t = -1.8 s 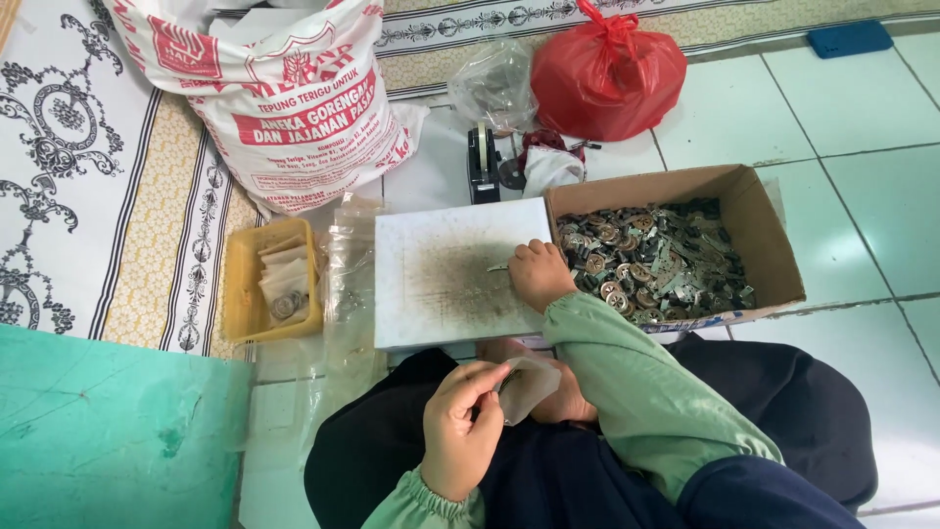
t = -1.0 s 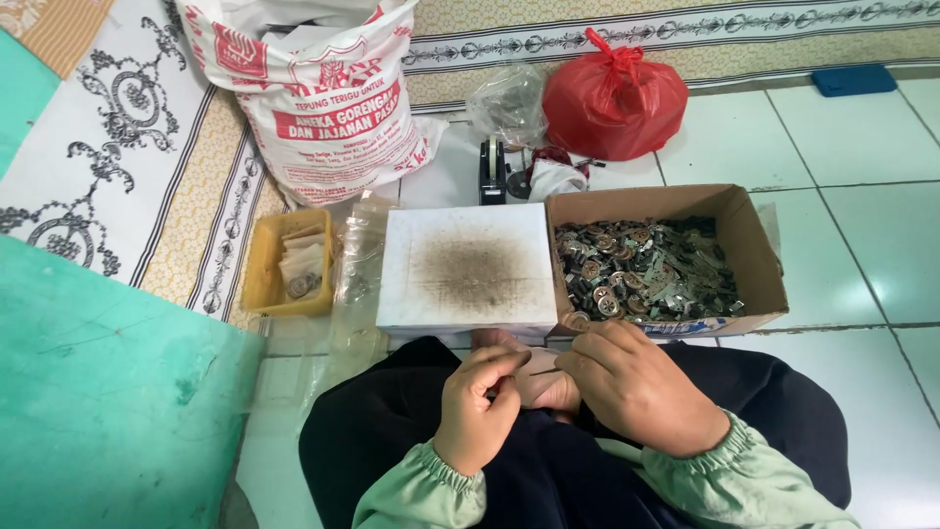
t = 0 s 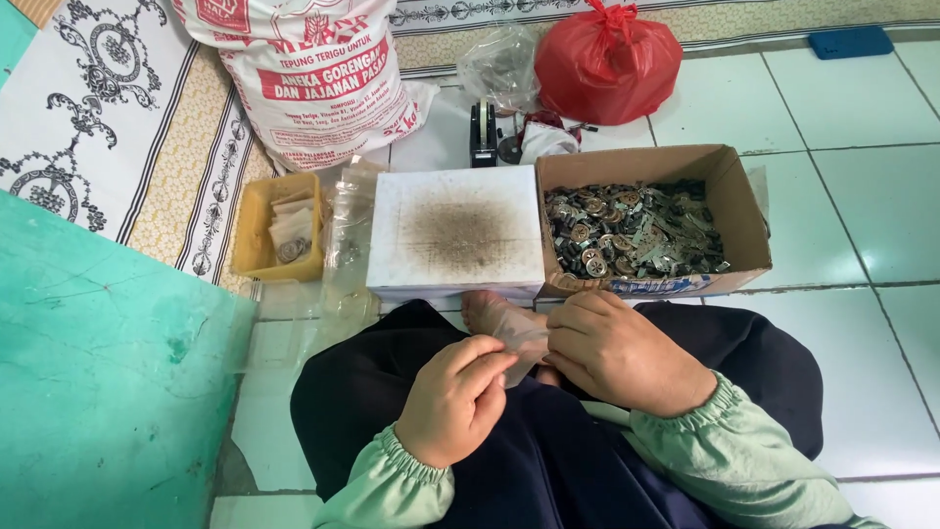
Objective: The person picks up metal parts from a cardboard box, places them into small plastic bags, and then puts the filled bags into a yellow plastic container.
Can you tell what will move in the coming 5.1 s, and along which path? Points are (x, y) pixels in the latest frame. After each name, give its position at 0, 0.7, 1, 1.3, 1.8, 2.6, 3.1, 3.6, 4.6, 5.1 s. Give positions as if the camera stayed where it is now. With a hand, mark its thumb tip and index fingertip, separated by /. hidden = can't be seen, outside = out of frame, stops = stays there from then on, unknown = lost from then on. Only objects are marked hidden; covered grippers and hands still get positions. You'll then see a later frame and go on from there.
small clear plastic bag: (521, 342) (551, 391) (547, 370) (507, 311) (490, 176) (496, 242) (503, 247) (502, 252) (500, 253) (495, 248)
left hand: (498, 372)/(514, 356) (521, 410)/(505, 414) (517, 397)/(521, 397) (482, 303)/(483, 283) (467, 177)/(473, 167) (487, 274)/(488, 265) (497, 242)/(496, 215) (502, 253)/(497, 218) (496, 280)/(491, 242) (491, 282)/(486, 247)
right hand: (541, 355)/(563, 351) (580, 406)/(584, 386) (576, 380)/(561, 332) (537, 297)/(538, 301) (517, 171)/(514, 166) (529, 261)/(528, 251) (503, 246)/(501, 218) (505, 247)/(500, 216) (501, 251)/(498, 219) (511, 292)/(501, 258)

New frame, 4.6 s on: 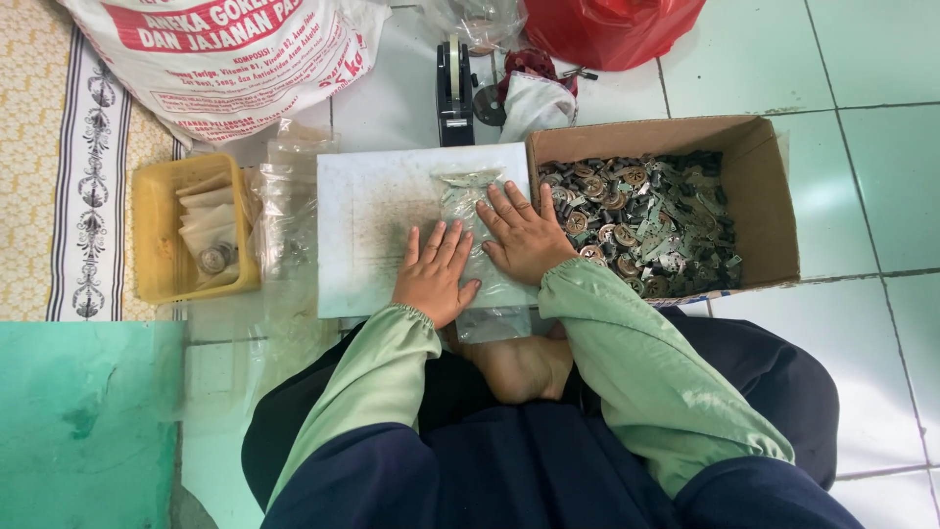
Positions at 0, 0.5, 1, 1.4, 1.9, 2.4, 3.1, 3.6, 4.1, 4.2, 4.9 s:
small clear plastic bag: (482, 250) (476, 245) (476, 254) (477, 256) (478, 238) (480, 236) (477, 233) (475, 230) (477, 231) (476, 229) (477, 239)
left hand: (478, 285)/(470, 235) (472, 285)/(464, 240) (442, 323)/(457, 294) (454, 314)/(459, 299) (458, 287)/(447, 294) (460, 287)/(448, 288) (467, 295)/(474, 275) (466, 297)/(476, 275) (471, 299)/(471, 280) (472, 299)/(467, 286) (475, 299)/(467, 296)
right hand: (483, 247)/(478, 204) (497, 302)/(484, 259) (524, 311)/(500, 291) (515, 315)/(507, 297) (511, 276)/(516, 274) (516, 275)/(520, 259) (514, 280)/(518, 266) (495, 308)/(489, 266) (505, 299)/(496, 273) (505, 297)/(496, 276) (513, 293)/(505, 287)

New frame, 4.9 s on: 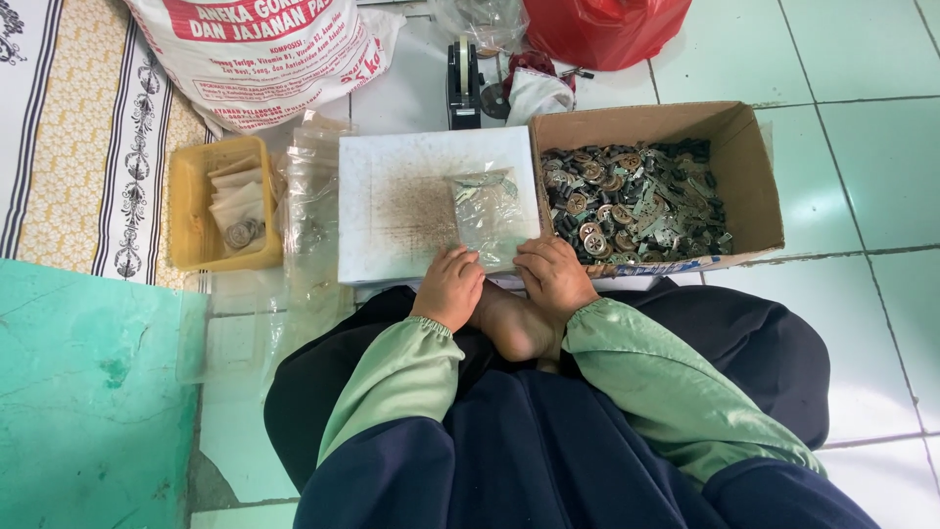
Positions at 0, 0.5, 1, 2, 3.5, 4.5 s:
left hand: (486, 274)/(478, 272) (481, 276)/(478, 273) (477, 270)/(474, 268) (485, 278)/(485, 268) (475, 260)/(471, 252) (488, 266)/(482, 260)
right hand: (521, 266)/(514, 261) (520, 267)/(516, 264) (525, 256)/(518, 250) (517, 256)/(514, 245) (517, 254)/(518, 238) (512, 265)/(510, 252)

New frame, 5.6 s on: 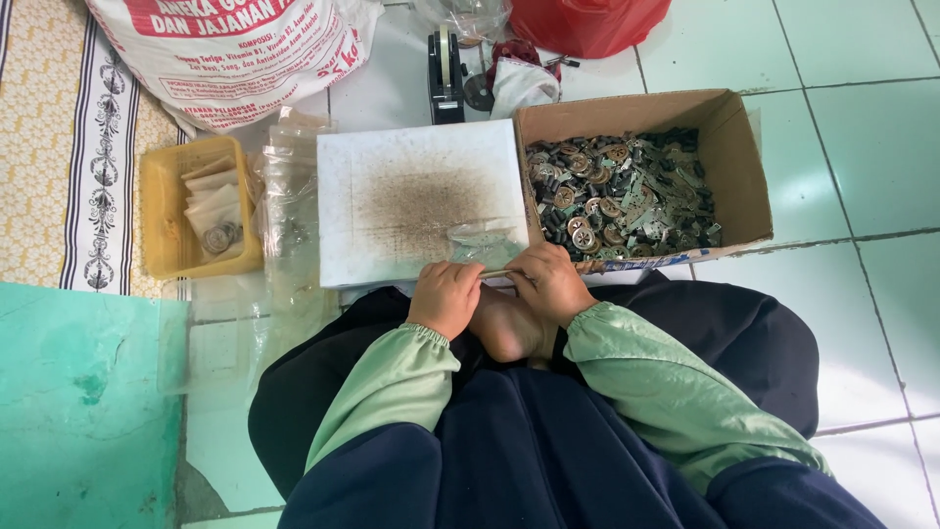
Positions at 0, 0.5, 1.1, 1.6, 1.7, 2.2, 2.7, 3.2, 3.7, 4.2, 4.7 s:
small clear plastic bag: (485, 247) (480, 245) (478, 240) (481, 240) (480, 239) (475, 236) (474, 225) (477, 227) (472, 227) stops
strip of clear tape: hidden hidden hidden hidden hidden hidden hidden hidden hidden (444, 95) (446, 114)
left hand: (478, 282)/(479, 269) (465, 264)/(464, 252) (489, 299)/(489, 260) (481, 306)/(489, 260) (482, 307)/(489, 260) (483, 300)/(486, 254) (485, 290)/(483, 243) (487, 285)/(479, 235) (485, 283)/(478, 236) (480, 277)/(476, 232) (483, 285)/(475, 234)
right hand: (512, 273)/(508, 265) (506, 256)/(505, 239) (498, 274)/(490, 254) (491, 311)/(495, 255) (491, 313)/(495, 255) (487, 307)/(489, 249) (487, 293)/(489, 239) (458, 93)/(459, 93) (449, 101)/(452, 106) (451, 94)/(452, 89) (446, 125)/(457, 111)

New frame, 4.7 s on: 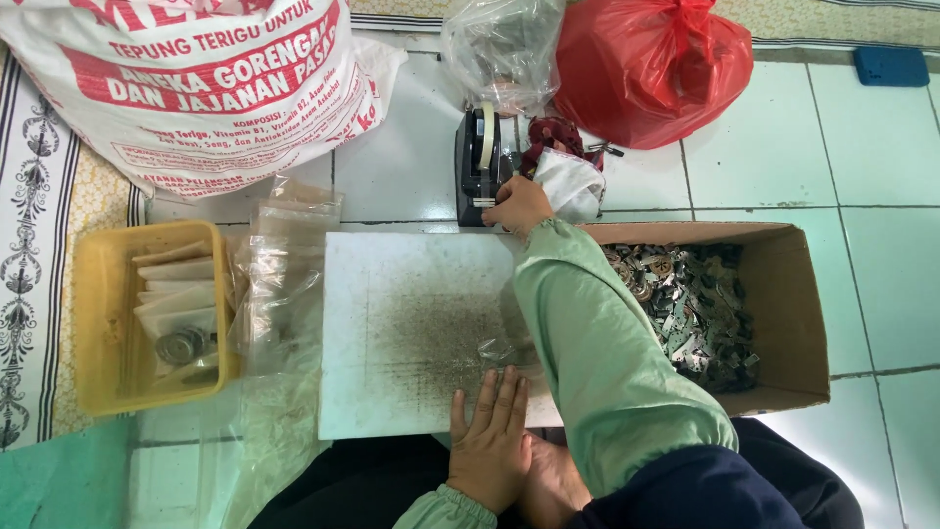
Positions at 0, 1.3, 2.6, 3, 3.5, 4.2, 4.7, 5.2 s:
small clear plastic bag: (510, 361) (522, 357) (527, 346) (526, 345) (525, 344) (535, 349) (539, 360) (538, 362)
strip of clear tape: (486, 206) (503, 208) (545, 354) (543, 354) (538, 355) hidden hidden hidden
left hand: (524, 433)/(524, 378) (523, 420)/(530, 372) (522, 409)/(540, 368) (524, 412)/(540, 368) (532, 413)/(538, 366) (526, 375)/(539, 356) stops
right hand: (485, 219)/(499, 203) (513, 210)/(516, 210) (563, 354)/(569, 350) (560, 354)/(568, 350) (554, 357)/(566, 349) (545, 350)/(559, 348) (544, 358)/(563, 350) (565, 378)/(571, 361)

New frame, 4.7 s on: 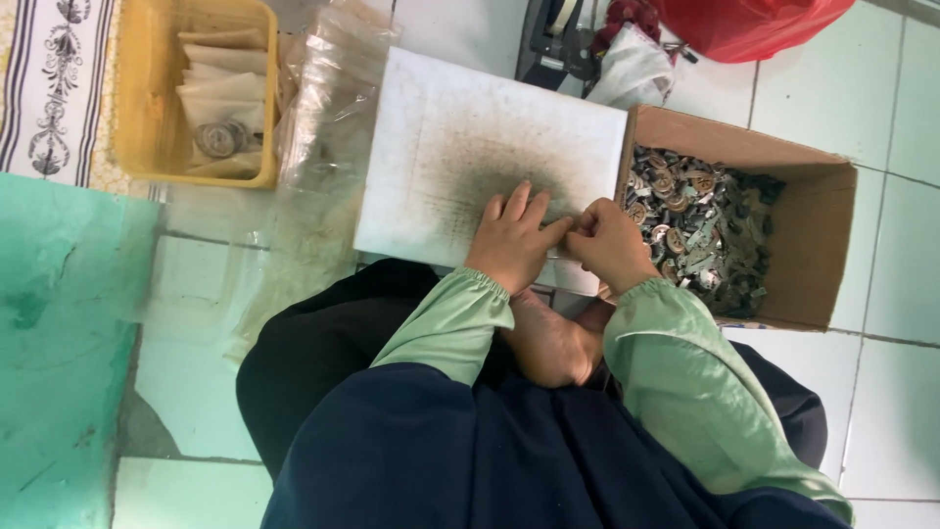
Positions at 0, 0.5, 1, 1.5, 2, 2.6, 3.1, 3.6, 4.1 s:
small clear plastic bag: (558, 235) (559, 233) (557, 229) (558, 231) (545, 220) stops
left hand: (542, 240)/(565, 220) (540, 238)/(563, 223) (539, 245)/(557, 226) (539, 243)/(559, 225) (541, 270)/(551, 244) (550, 278)/(557, 242) (547, 277)/(553, 238) (526, 258)/(526, 241) (530, 251)/(532, 240)
right hand: (563, 235)/(583, 233) (580, 255)/(589, 242) (548, 274)/(557, 240) (551, 277)/(571, 236) (543, 271)/(564, 225) (578, 247)/(570, 220) (580, 256)/(565, 219) (582, 254)/(577, 234) (568, 246)/(571, 240)

